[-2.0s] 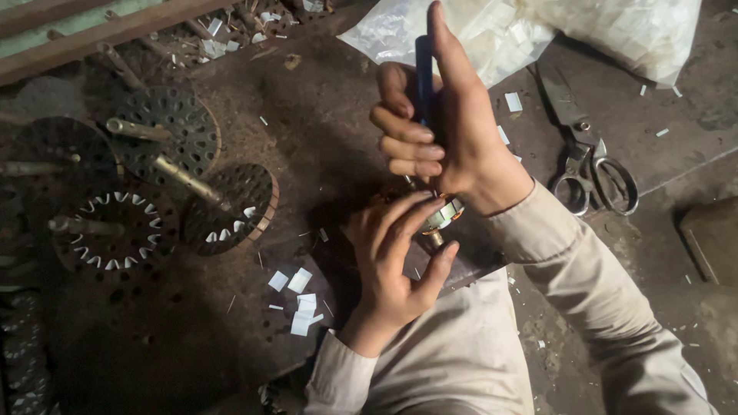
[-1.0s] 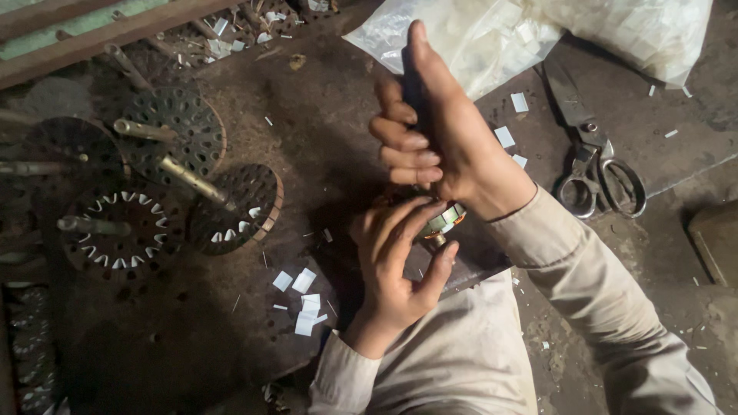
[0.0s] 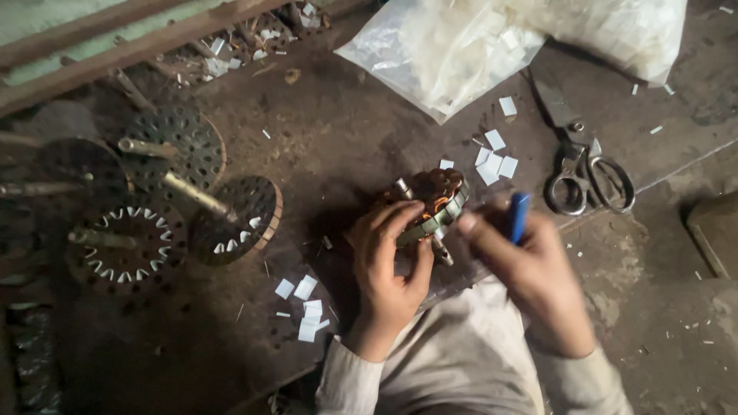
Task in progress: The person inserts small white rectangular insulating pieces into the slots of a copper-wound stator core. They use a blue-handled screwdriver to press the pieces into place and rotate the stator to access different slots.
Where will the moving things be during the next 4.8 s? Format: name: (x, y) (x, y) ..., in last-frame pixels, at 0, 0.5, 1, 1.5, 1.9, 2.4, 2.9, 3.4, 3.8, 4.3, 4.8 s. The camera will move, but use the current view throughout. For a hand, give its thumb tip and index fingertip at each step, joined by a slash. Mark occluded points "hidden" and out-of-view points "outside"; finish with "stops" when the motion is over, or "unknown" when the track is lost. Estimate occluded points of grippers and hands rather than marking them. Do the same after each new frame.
copper-wound stator with shaft: (424, 214) (433, 213) (441, 220) (416, 228) (409, 224) (421, 257) (415, 261) (411, 259) (420, 259) (418, 257) (408, 243)
blue-handled screwdriver: (515, 225) (492, 243) (530, 278) (559, 299) (569, 318) (549, 309) (478, 333) (471, 328) (495, 323) (530, 330) (542, 257)
small white insulating piece: hidden hidden (489, 263) (510, 290) (515, 303) (492, 288) (441, 294) (431, 295) (452, 288) (468, 277) (469, 232)
left hand: (425, 238)/(415, 206) (424, 238)/(420, 207) (438, 252)/(437, 204) (430, 216)/(419, 218) (393, 245)/(389, 212) (431, 278)/(417, 248) (422, 281)/(414, 248) (413, 272)/(394, 257) (428, 273)/(427, 258) (413, 272)/(414, 263) (409, 264)/(396, 253)
right hand: (464, 219)/(465, 233) (457, 232)/(454, 239) (502, 270)/(501, 265) (524, 298)/(519, 287) (525, 312)/(520, 297) (500, 295)/(510, 282) (452, 294)/(452, 281) (444, 294)/(445, 284) (463, 287)/(467, 284) (488, 279)/(495, 268) (482, 242)/(492, 231)

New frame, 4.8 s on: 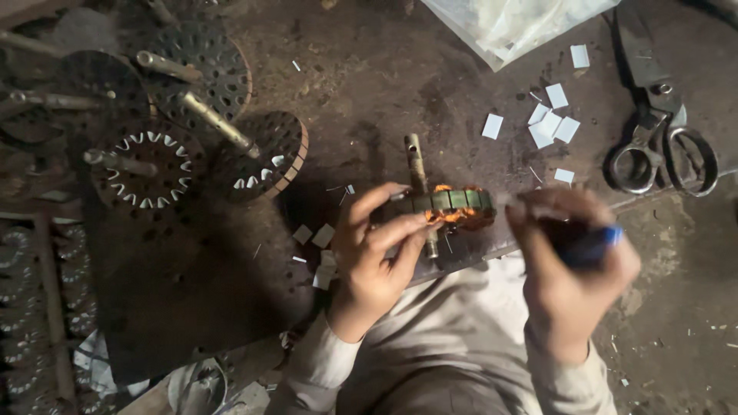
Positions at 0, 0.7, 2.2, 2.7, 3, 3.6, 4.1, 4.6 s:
copper-wound stator with shaft: (431, 205) (431, 233) (445, 232) (434, 227) (424, 231) (430, 234) (421, 222) (428, 223)
blue-handled screwdriver: (580, 244) hidden (592, 297) (653, 259) (587, 227) (599, 310) (659, 178) (521, 123)
small white insulating piece: (503, 203) (472, 178) stops
left hand: (429, 226)/(416, 215) (442, 256)/(424, 199) (463, 254)/(460, 209) (447, 254)/(429, 213) (440, 257)/(419, 218) (443, 256)/(431, 216) (443, 239)/(426, 201) (441, 249)/(427, 209)
right hand: (514, 216)/(529, 206) (604, 234)/(597, 213) (578, 265)/(575, 254) (626, 239)/(666, 215) (536, 223)/(581, 200) (546, 279)/(584, 270) (618, 157)/(644, 134) (509, 135)/(525, 105)

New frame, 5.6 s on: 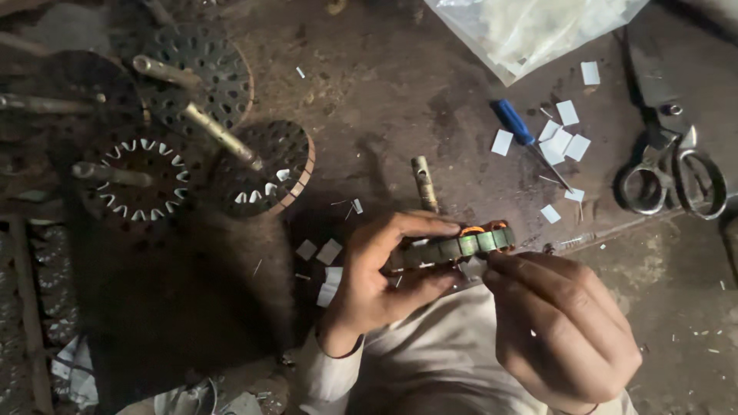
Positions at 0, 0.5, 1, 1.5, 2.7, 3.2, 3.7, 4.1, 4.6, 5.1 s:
copper-wound stator with shaft: (445, 248) (443, 243) (443, 247) (443, 243) (449, 288) (445, 289) (424, 242) (423, 245) (420, 241) (415, 243)
blue-handled screwdriver: (530, 141) (530, 141) (530, 141) (530, 141) (530, 141) (530, 141) (530, 141) (530, 141) (512, 115) (640, 106)
small white insulating piece: (473, 267) (466, 263) (466, 261) hidden (470, 288) (457, 292) hidden hidden hidden hidden
left hand: (452, 277)/(442, 230) (447, 269)/(444, 227) (446, 275)/(448, 225) (452, 270)/(450, 223) (488, 326)/(462, 277) (472, 334)/(447, 273) (433, 260)/(412, 256) (426, 260)/(421, 262) (422, 260)/(390, 220) (424, 258)/(391, 222)
right hand: (506, 279)/(510, 270) (496, 288)/(494, 262) (504, 279)/(481, 262) (490, 271)/(466, 251) (473, 319)/(487, 261) (451, 319)/(479, 258) (446, 266)/(472, 251) (446, 263)/(471, 252) (516, 129)/(543, 115) (607, 136)/(661, 87)

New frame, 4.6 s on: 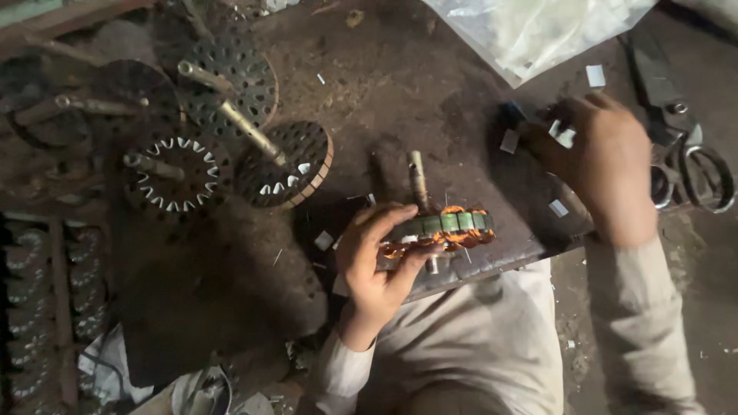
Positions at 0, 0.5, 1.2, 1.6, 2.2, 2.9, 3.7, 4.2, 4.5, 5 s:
copper-wound stator with shaft: (431, 228) (426, 231) (420, 238) (419, 234) (453, 231) (467, 236) (472, 240) (466, 241) stops
blue-handled screwdriver: (521, 118) (631, 99) (516, 211) (522, 214) (627, 282) (620, 280) (623, 324) (695, 268) (674, 256) (642, 283)
left hand: (433, 247)/(404, 208) (436, 245)/(404, 210) (432, 248)/(408, 215) (429, 246)/(410, 211) (472, 258)/(465, 207) (487, 272)/(491, 214) (480, 270)/(494, 224) (482, 266)/(477, 224) (481, 269)/(479, 225) (475, 267)/(468, 226)
right hand: (526, 130)/(551, 117) (602, 126)/(651, 81) (480, 229)/(543, 178) (494, 234)/(542, 190) (591, 272)/(653, 254) (589, 290)/(631, 276) (612, 321)/(637, 311) (676, 272)/(736, 253) (640, 258)/(695, 241) (609, 262)/(639, 268)

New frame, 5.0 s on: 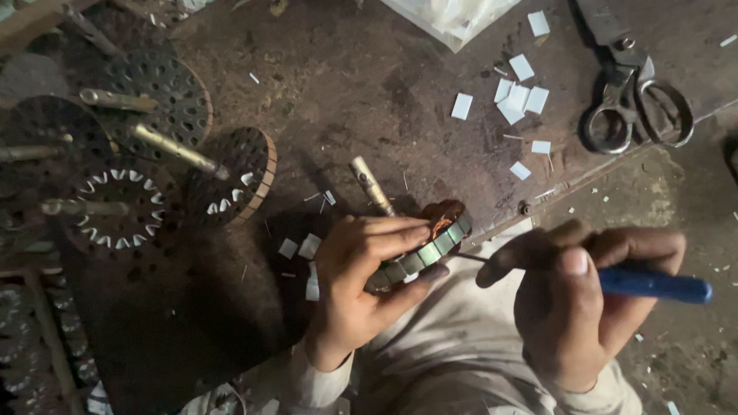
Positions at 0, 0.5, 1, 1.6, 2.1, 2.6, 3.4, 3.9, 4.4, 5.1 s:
copper-wound stator with shaft: (415, 251) (412, 240) (403, 238) (382, 216) (387, 215) (376, 214) stops
blue-handled screwdriver: (600, 279) (581, 285) (564, 297) (498, 183) (453, 166) (456, 185) stops
small white insulating piece: (305, 307) (305, 307) (305, 307) (305, 307) (305, 307) (305, 307) (303, 299) (324, 300) (317, 312) (325, 295)
left hand: (436, 274)/(419, 235) (440, 269)/(402, 217) (400, 252)/(380, 223) (368, 202)/(349, 183) (347, 185)/(344, 150) (296, 300)/(278, 279) (295, 320)/(289, 308) (324, 322)/(309, 296) (310, 327)/(309, 308) (321, 306)/(312, 293)
right hand: (568, 251)/(600, 250) (568, 260)/(583, 264) (544, 272)/(567, 267) (476, 184)/(496, 149) (459, 189)/(464, 158) (470, 294)/(471, 289) (332, 297)/(327, 283) (341, 298)/(328, 282) (331, 315)/(326, 308) (339, 306)/(332, 298)

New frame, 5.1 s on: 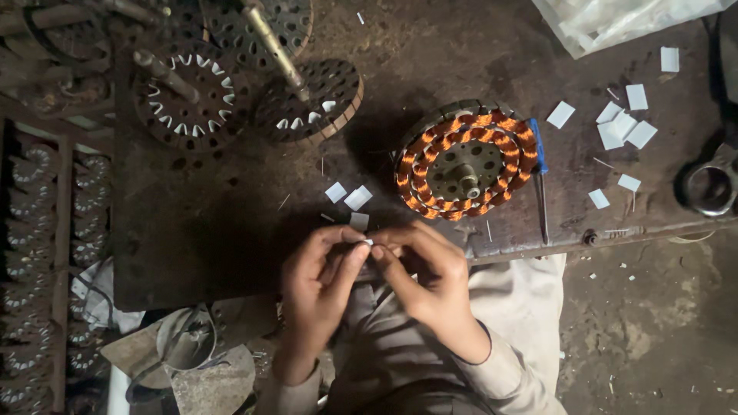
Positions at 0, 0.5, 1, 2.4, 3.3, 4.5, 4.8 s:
copper-wound stator with shaft: (466, 163) (466, 163) (466, 163) (466, 163) (481, 203) (475, 210) (479, 205)
small white insulating piece: (367, 242) (367, 241) (371, 242) (503, 204) (516, 231) (504, 222) hidden
left hand: (360, 251)/(356, 235) (358, 251)/(356, 231) (364, 253)/(360, 241) (458, 179)/(437, 151) (487, 233)/(497, 182) (480, 239)/(488, 188) (476, 244)/(493, 188)
right hand: (381, 253)/(379, 242) (375, 252)/(382, 235) (381, 249)/(380, 237) (497, 213)/(505, 202) (527, 245)/(551, 243) (528, 271)/(523, 230) (516, 232)/(507, 201)

